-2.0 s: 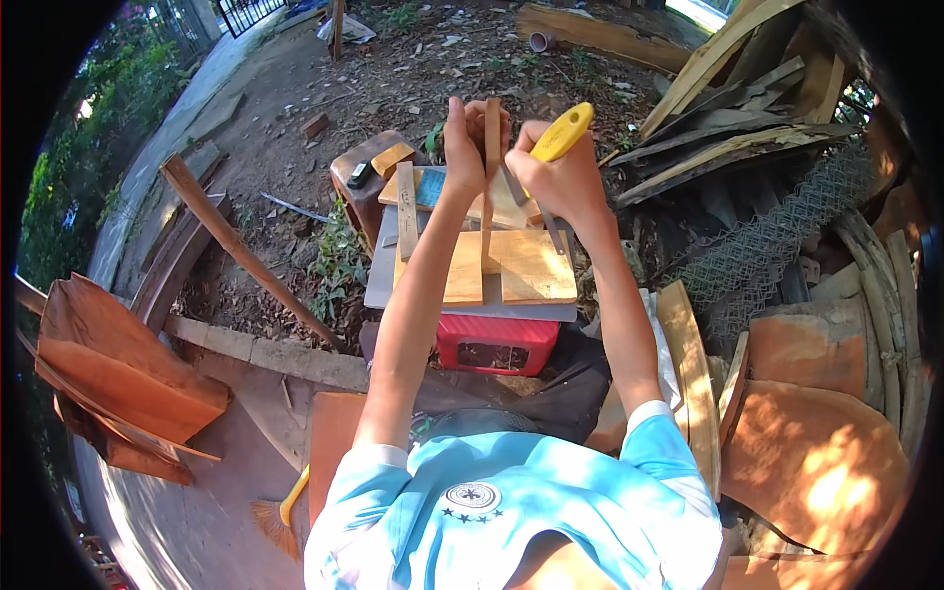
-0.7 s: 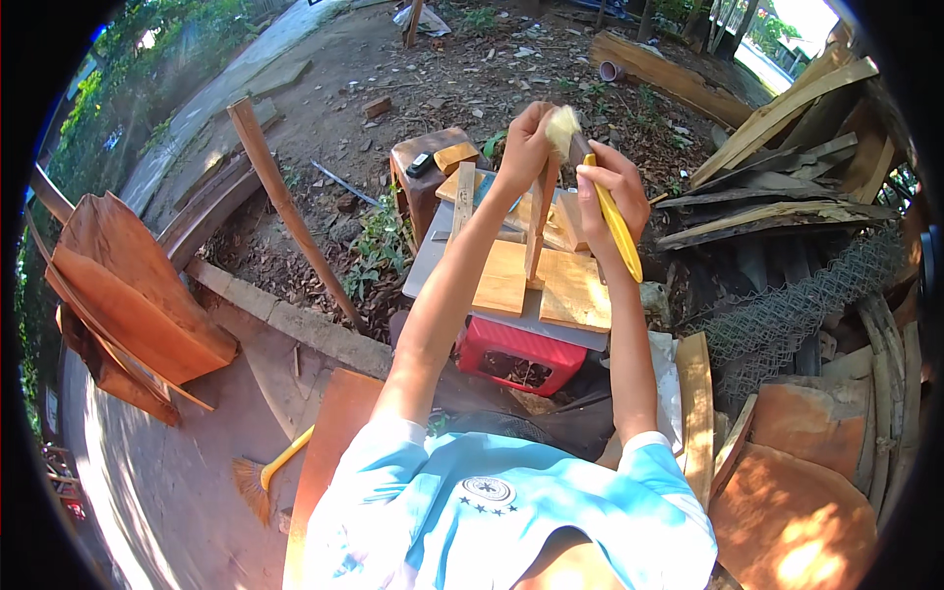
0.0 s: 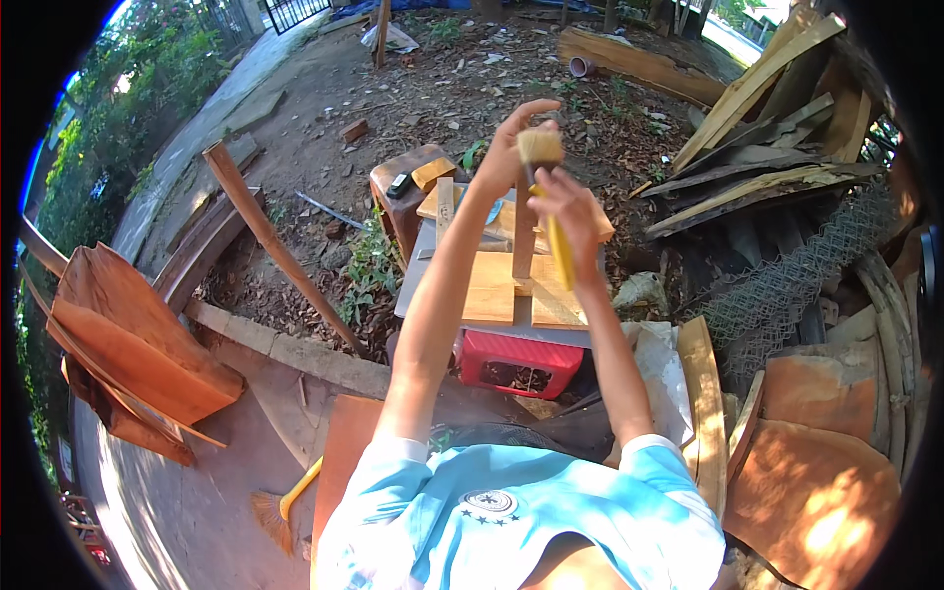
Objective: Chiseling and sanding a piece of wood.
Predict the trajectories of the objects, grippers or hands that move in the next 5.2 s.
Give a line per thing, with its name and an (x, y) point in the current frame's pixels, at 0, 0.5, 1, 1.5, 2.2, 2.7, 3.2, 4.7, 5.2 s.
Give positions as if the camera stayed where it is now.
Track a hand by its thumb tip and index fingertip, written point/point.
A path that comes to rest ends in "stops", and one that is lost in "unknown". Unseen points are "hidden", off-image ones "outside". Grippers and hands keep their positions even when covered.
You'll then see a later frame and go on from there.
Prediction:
yellow-handled paintbrush: (550, 199) (581, 170) (577, 189) (555, 230) (583, 127) (543, 207) (538, 238) (543, 245) (554, 224)
long reddish wooden stick: (525, 214) (536, 193) (537, 203) (529, 204) (522, 189) (508, 187) (496, 186) (490, 187) (495, 199)
left hand: (552, 125)/(556, 110) (533, 114)/(554, 127) (546, 118)/(573, 115) (526, 123)/(561, 140) (508, 110)/(535, 100) (486, 110)/(526, 105) (467, 109)/(490, 88) (471, 120)/(469, 136) (466, 112)/(472, 130)
right hand: (541, 212)/(534, 204) (562, 169)/(562, 155) (560, 184)/(558, 174) (536, 213)/(536, 212) (577, 113)/(575, 105) (536, 190)/(540, 191) (541, 227)/(543, 223) (543, 236)/(543, 231) (545, 219)/(541, 220)

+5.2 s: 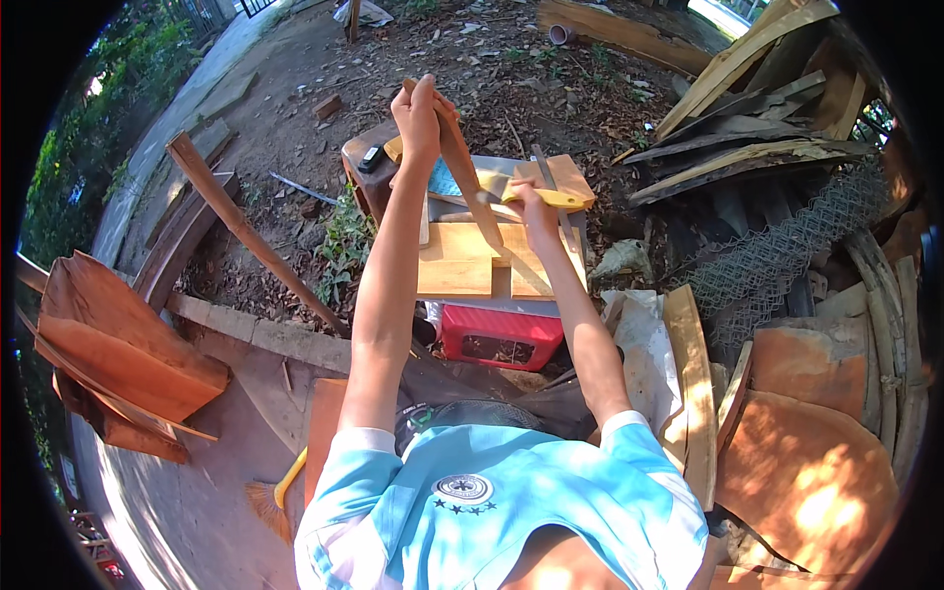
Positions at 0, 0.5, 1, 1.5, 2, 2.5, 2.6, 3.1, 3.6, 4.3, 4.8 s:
yellow-handled paintbrush: (528, 193) (517, 193) (514, 208) (541, 127) (531, 201) (525, 260) (517, 218) (519, 268) (516, 209) (513, 252) (506, 270)
long reddish wooden stick: (462, 170) (445, 175) (450, 170) (484, 173) (491, 164) (470, 173) (472, 178) (482, 176) (489, 185) (466, 176) (473, 179)
left hand: (428, 80)/(435, 99) (394, 89)/(406, 105) (403, 89)/(425, 105) (470, 81)/(484, 82) (482, 82)/(501, 92) (440, 81)/(466, 92) (440, 84)/(466, 94) (467, 86)/(492, 98) (498, 101)/(499, 114) (456, 93)/(447, 77) (474, 103)/(475, 98)
right hand: (518, 188)/(514, 189) (505, 189)/(503, 188) (512, 198)/(512, 204) (547, 121)/(552, 124) (531, 188)/(536, 188) (515, 248)/(516, 248) (526, 210)/(517, 206) (519, 266)/(525, 262) (529, 222)/(534, 215) (519, 249)/(522, 248) (509, 268)/(512, 266)

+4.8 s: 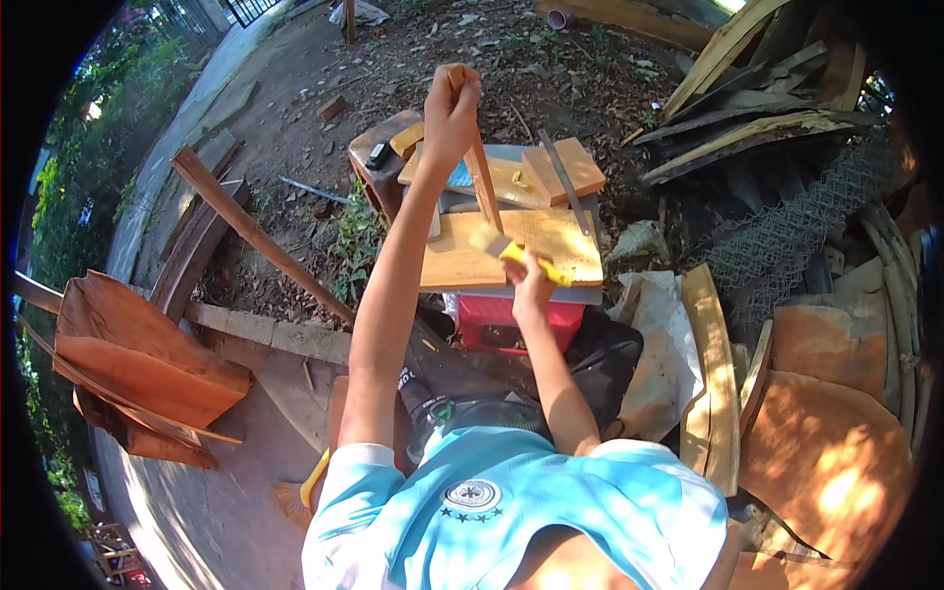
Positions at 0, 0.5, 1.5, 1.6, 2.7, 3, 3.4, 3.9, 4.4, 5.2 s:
yellow-handled paintbrush: (519, 255) (528, 247) (518, 267) (517, 267) (521, 233) (526, 268) (548, 240) (525, 204) (533, 199) (543, 177)
long reddish wooden stick: (478, 165) (470, 173) (473, 175) (473, 175) (478, 167) (487, 178) (497, 169) (491, 150) (488, 164) (482, 176)
left hand: (472, 89)/(472, 84) (437, 80)/(427, 78) (464, 83)/(474, 100) (466, 83)/(476, 102) (474, 81)/(485, 102) (472, 82)/(495, 106) (466, 80)/(502, 104) (463, 80)/(498, 102) (460, 93)/(497, 115) (450, 87)/(490, 106)
right hand: (522, 253)/(525, 251) (532, 245)/(535, 242) (520, 264)/(522, 264) (520, 262)/(521, 263) (544, 226)/(532, 225) (539, 267)/(534, 267) (565, 237)/(549, 235) (567, 220)/(543, 212) (563, 204)/(549, 198) (575, 182)/(563, 180)

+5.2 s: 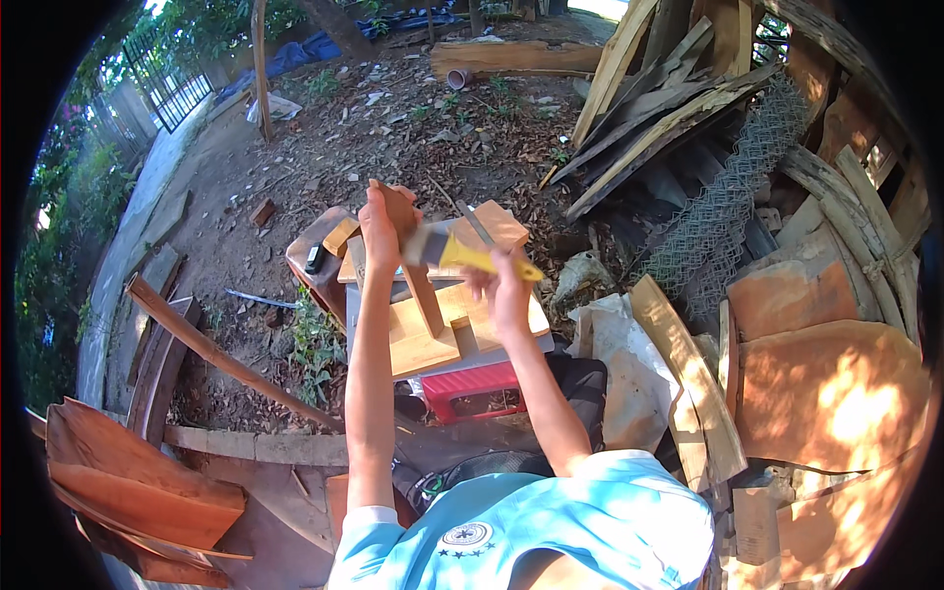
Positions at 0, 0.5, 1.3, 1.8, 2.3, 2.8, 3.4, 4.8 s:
yellow-handled paintbrush: (466, 254) (465, 217) (525, 189) (483, 253) (471, 297) (466, 363) (487, 272) (470, 229)
long reddish wooden stick: (411, 265) (424, 259) (460, 238) (446, 236) (407, 284) (365, 336) (414, 312) (421, 254)
left hand: (366, 188)/(405, 198) (390, 185)/(423, 201) (448, 178)/(470, 212) (428, 183)/(452, 213) (402, 220)/(409, 239) (343, 283)/(321, 273) (380, 236)/(397, 230) (418, 192)/(440, 185)
right hand: (496, 251)/(484, 251) (483, 213)/(491, 223) (536, 198)/(534, 213) (486, 221)/(497, 242) (478, 280)/(470, 285) (480, 378)/(463, 354) (514, 295)/(501, 266) (492, 243)/(483, 232)

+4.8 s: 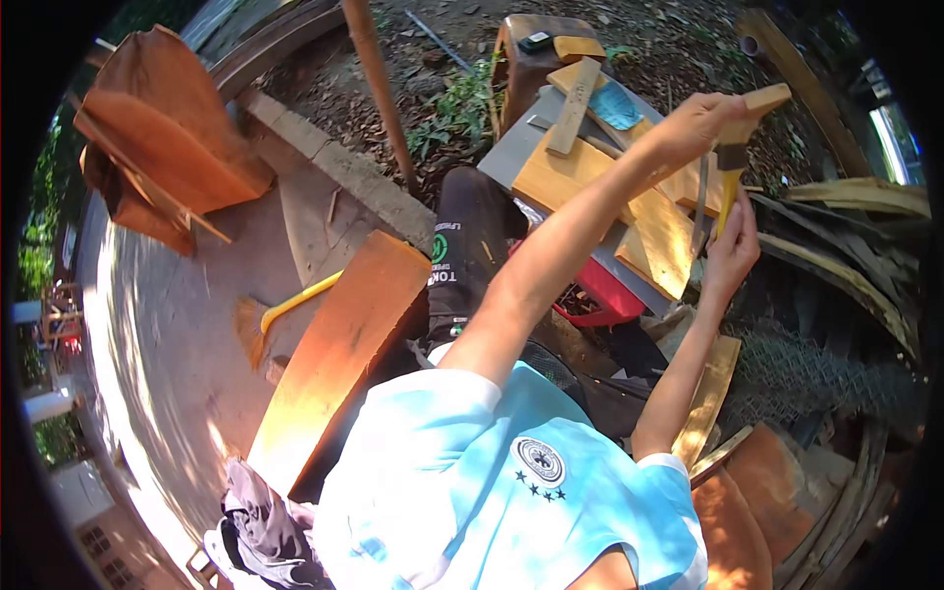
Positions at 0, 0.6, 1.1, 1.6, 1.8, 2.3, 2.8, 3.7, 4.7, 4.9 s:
yellow-handled paintbrush: (730, 174) (637, 248) (635, 240) (634, 240) (636, 240) (636, 239) (654, 252) (669, 272) (685, 301) (678, 237)
long reddish wooden stick: (693, 147) (713, 204) (364, 217) (367, 306) (367, 302) (371, 299) (403, 269) stops
short weathered wooden slat: (574, 106) (574, 106) (574, 106) (574, 106) (574, 106) (574, 106) (574, 106) (609, 158) (627, 208) (626, 205)
left hand: (741, 105)/(752, 122) (710, 219)/(694, 204) (371, 236)/(359, 208) (376, 336)/(346, 294) (385, 344)/(343, 284) (389, 342)/(357, 280) (470, 201)/(460, 177) (533, 180)/(542, 153) (555, 223)/(571, 188) (572, 216)/(582, 184)
right hand: (737, 206)/(736, 189) (644, 256)/(642, 250) (646, 254)/(644, 249) (646, 258)/(644, 253) (647, 259)/(647, 253) (644, 260)/(644, 255) (656, 281)/(660, 276) (652, 260)/(656, 252) (666, 287)/(671, 273) (665, 227)/(668, 215)

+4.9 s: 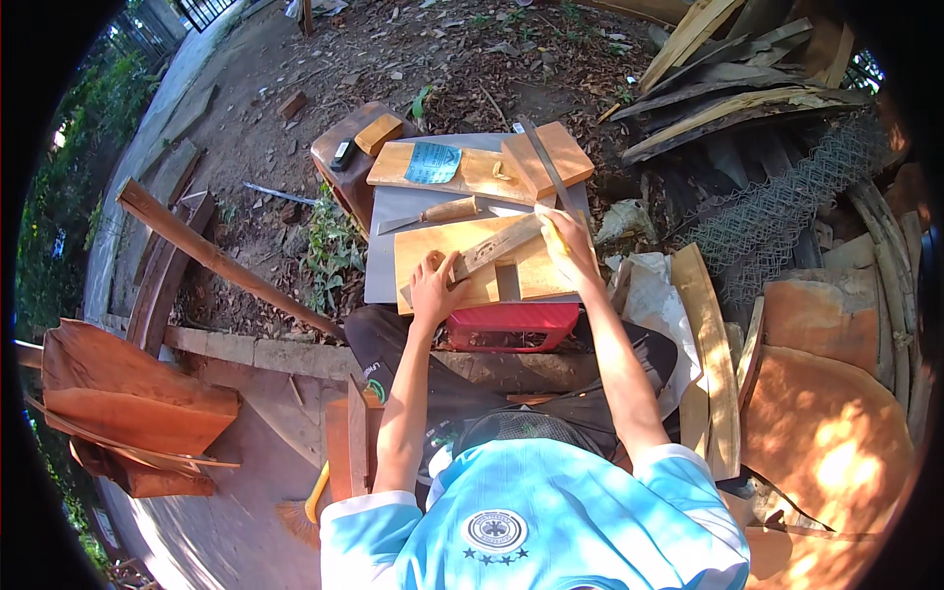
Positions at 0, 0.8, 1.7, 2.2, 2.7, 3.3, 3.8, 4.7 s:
yellow-handled paintbrush: (553, 236) (497, 244) (509, 215) (512, 204) stops
long reddish wooden stick: (357, 435) (357, 435) (357, 435) (357, 435) (357, 435) (456, 346) (548, 221) (538, 231)
short weathered wooden slat: (484, 254) (480, 254) (472, 255) (444, 277) (501, 280) stops
wooden-handled chisel: (437, 214) (437, 214) (445, 216) (388, 310) (354, 465) (439, 274) (463, 206) (449, 217)
left hand: (465, 283)/(452, 251) (451, 289)/(445, 259) (457, 226)/(450, 202) (403, 318)/(397, 297) (371, 467)/(351, 463) (473, 302)/(452, 268) (485, 181)/(475, 183) (446, 183)/(440, 192)
right hand: (541, 233)/(537, 220) (482, 252)/(484, 249) (519, 240)/(521, 219) (512, 256)/(517, 214) (525, 232)/(523, 207) (557, 299)/(545, 284) (549, 272)/(553, 270) (537, 264)/(538, 269)

